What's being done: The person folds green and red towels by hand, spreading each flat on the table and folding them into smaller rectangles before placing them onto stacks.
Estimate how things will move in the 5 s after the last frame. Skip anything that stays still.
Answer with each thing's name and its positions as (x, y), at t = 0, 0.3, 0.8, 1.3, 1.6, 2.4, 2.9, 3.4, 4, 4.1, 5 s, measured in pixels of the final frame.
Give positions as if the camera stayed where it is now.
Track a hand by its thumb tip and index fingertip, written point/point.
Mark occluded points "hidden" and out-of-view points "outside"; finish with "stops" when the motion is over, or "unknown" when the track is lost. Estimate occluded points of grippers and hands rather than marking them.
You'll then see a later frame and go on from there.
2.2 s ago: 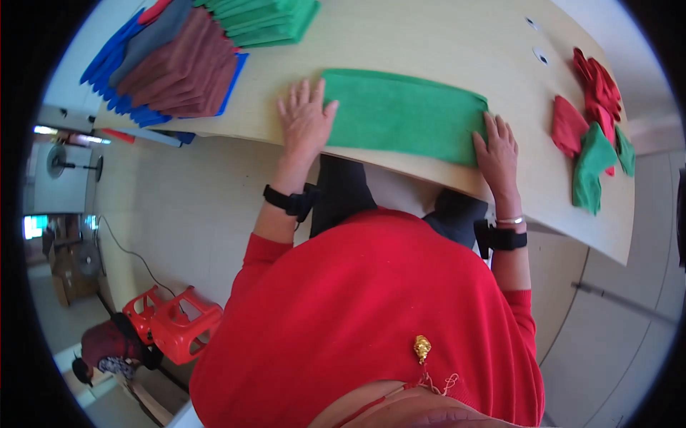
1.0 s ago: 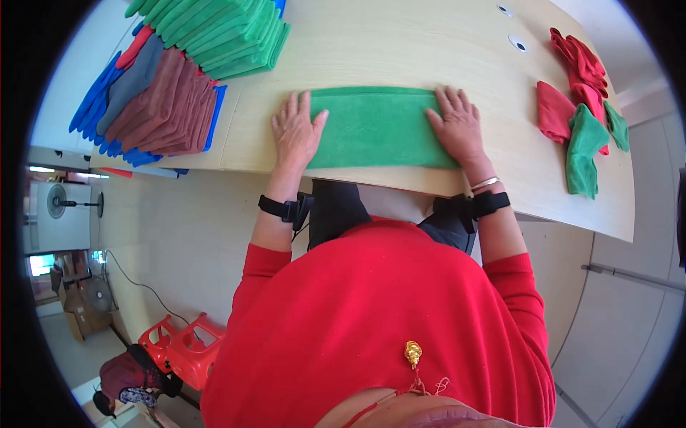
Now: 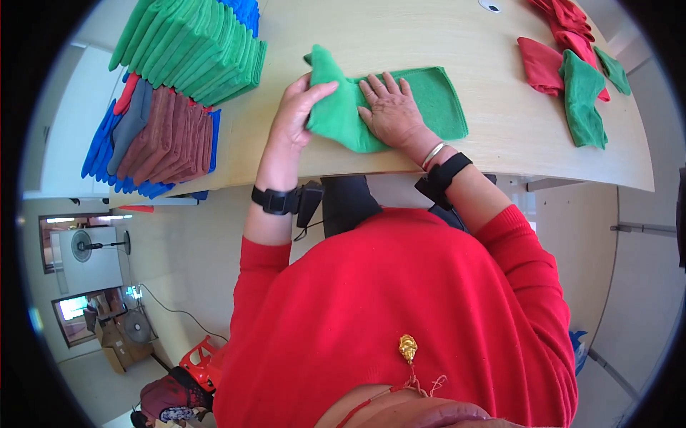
green towel: (370, 112) (399, 95) (420, 103) (421, 101) (423, 104) (428, 99) (413, 122) (416, 127) (413, 121) stops
left hand: (335, 82)/(337, 76) (385, 64)/(380, 61) (434, 93)/(423, 89) (451, 100)/(443, 93) (453, 96)/(445, 95) (417, 106)/(414, 74) (393, 139)/(378, 109) (413, 106)/(407, 77) (420, 140)/(413, 108) (405, 135)/(396, 105) (379, 137)/(372, 108)
right hand: (361, 108)/(365, 81) (373, 136)/(373, 110) (379, 175)/(380, 145) (385, 172)/(374, 145) (392, 172)/(383, 145) (397, 145)/(399, 118) (395, 122)/(402, 93) (414, 116)/(438, 88) (416, 127)/(431, 97) (422, 127)/(437, 98) (427, 104)/(429, 74)

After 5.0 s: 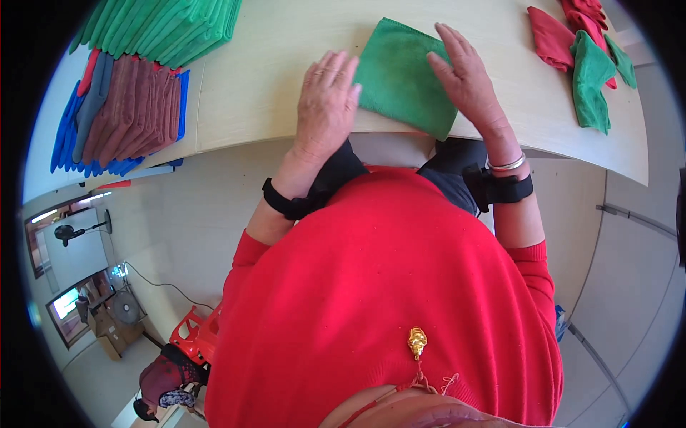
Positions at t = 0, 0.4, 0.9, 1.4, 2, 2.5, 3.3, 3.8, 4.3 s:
green towel: (407, 78) (407, 78) (389, 86) (363, 92) hidden (93, 91) (83, 110) stops
green towel: (591, 80) (591, 80) (591, 80) (591, 80) (591, 80) (591, 80) (597, 88) (539, 15) (389, 15)
left hand: (369, 93)/(363, 61) (371, 115)/(352, 98) (337, 92)/(341, 89) (330, 89)/(324, 78) unknown
right hand: (428, 61)/(433, 29) (433, 65)/(441, 35) (415, 73)/(430, 47) (391, 78)/(399, 50) (401, 76)/(401, 54) (403, 84)/(401, 63) (576, 52)/(592, 60) outside (417, 27)/(405, 8)

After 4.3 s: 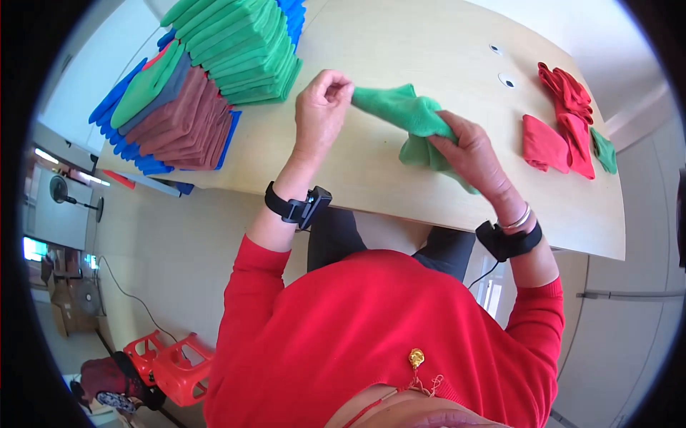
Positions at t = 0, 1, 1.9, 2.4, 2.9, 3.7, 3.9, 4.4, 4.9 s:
green towel: (418, 123) (373, 176) (433, 97) (437, 30) (398, 137) (385, 153) stops
left hand: (356, 87)/(346, 81) (351, 151)/(361, 139) (328, 68)/(320, 55) outside (308, 174)/(310, 167) (380, 189)/(380, 157) (379, 189)/(380, 157) (372, 140)/(381, 115) (362, 98)/(354, 81)
right hand: (434, 134)/(429, 118) (411, 142)/(407, 121) (550, 58)/(545, 48) (550, 30)/(551, 25) (463, 205)/(462, 198) (393, 148)/(387, 123) (412, 117)/(411, 96) (400, 133)/(408, 108) (429, 119)/(438, 100)

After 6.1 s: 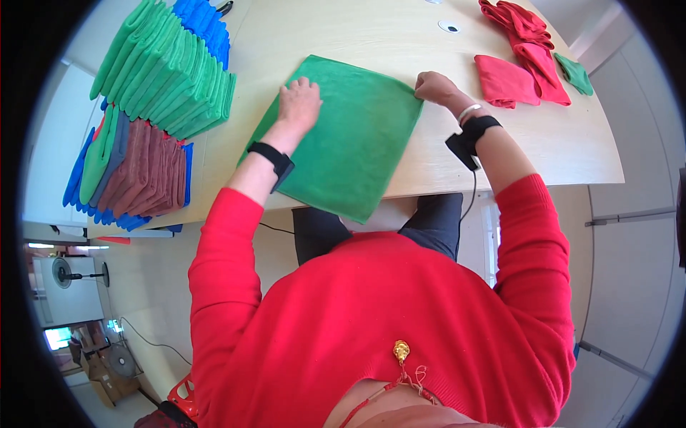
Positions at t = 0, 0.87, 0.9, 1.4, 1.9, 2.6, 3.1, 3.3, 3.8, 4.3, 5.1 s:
green towel: (338, 137) (329, 120) (331, 119) (330, 119) (331, 128) (326, 129) (326, 127) (324, 126) (327, 150) (323, 134) (320, 129)
left hand: (331, 107)/(322, 86) (349, 191)/(350, 160) (342, 193)/(342, 164) (290, 200)/(291, 189) (291, 202)/(289, 195) (293, 210)/(293, 201) (274, 203)/(275, 194) (270, 202)/(270, 195) (260, 224)/(260, 216) (253, 145)/(253, 146) (249, 143)/(243, 148)
right hand: (421, 91)/(421, 89) (404, 105)/(405, 110) (405, 105)/(406, 108) (405, 111)/(405, 109) (424, 114)/(426, 117) (431, 115)/(425, 109) (428, 132)/(415, 118) (424, 124)/(416, 117) (432, 148)/(428, 143) (388, 86)/(392, 89) (385, 84)/(393, 87)

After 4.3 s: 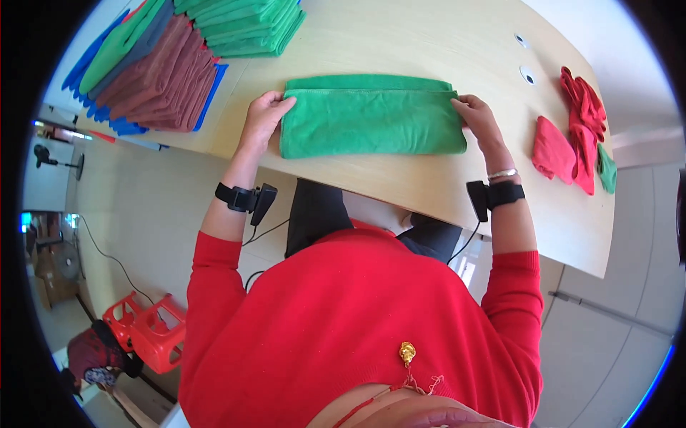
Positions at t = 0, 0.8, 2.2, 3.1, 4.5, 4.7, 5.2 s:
green towel: (372, 118) (370, 110) (374, 136) stops
left hand: (295, 97)/(293, 98) (288, 92)/(279, 95) (300, 134)/(291, 112) (328, 135)/(312, 109) (302, 122)/(288, 100) (284, 138)/(274, 119) (315, 166)/(317, 157)
right hand: (453, 102)/(453, 105) (450, 97)/(455, 103) (452, 156)/(462, 134) (435, 147)/(448, 123) (445, 148)/(458, 126) (449, 148)/(463, 128) (449, 148)/(465, 129)

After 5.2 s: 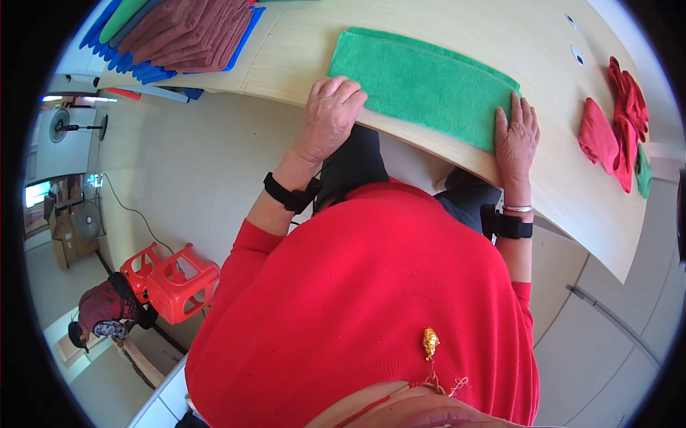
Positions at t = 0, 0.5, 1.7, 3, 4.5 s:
green towel: (422, 88) (422, 88) (422, 88) (421, 82) (475, 108)
left hand: (358, 107)/(361, 97) (385, 119)/(383, 111) (412, 94)/(413, 61) (356, 49)/(359, 43) (500, 120)/(493, 107)
right hand: (500, 110)/(517, 94) (448, 111)/(456, 77) (450, 89)/(471, 65) (416, 69)/(436, 46) (465, 175)/(466, 151)

